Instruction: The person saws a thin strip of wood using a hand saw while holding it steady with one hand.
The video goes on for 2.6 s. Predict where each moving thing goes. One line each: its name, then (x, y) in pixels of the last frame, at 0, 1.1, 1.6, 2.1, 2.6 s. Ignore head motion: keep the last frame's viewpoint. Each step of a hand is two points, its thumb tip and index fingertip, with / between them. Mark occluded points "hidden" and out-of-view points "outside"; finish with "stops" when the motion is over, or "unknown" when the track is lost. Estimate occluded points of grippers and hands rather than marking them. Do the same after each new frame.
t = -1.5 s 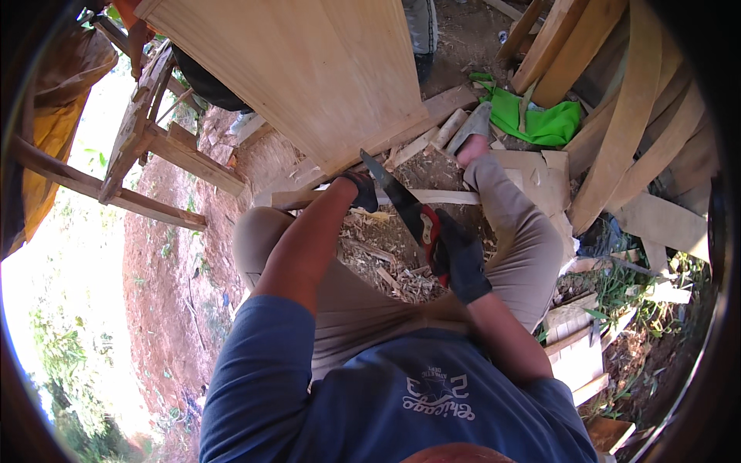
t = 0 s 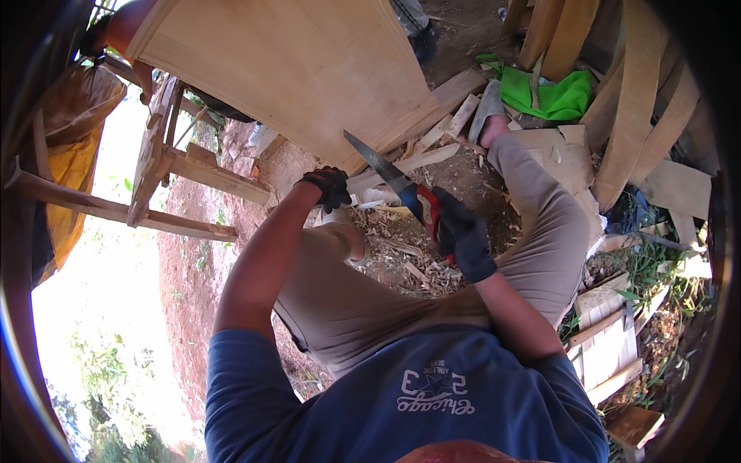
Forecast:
hand saw with red and black handle: (399, 185) (404, 190) (387, 188) (393, 193) (382, 189)
left hand: (352, 204)/(341, 194) (356, 194)/(342, 171) (341, 195)/(336, 186) (341, 198)/(336, 189) (343, 201)/(343, 193)
right hand: (441, 209)/(437, 191) (445, 217)/(441, 197) (422, 198)/(418, 182) (439, 205)/(433, 193) (423, 204)/(419, 192)

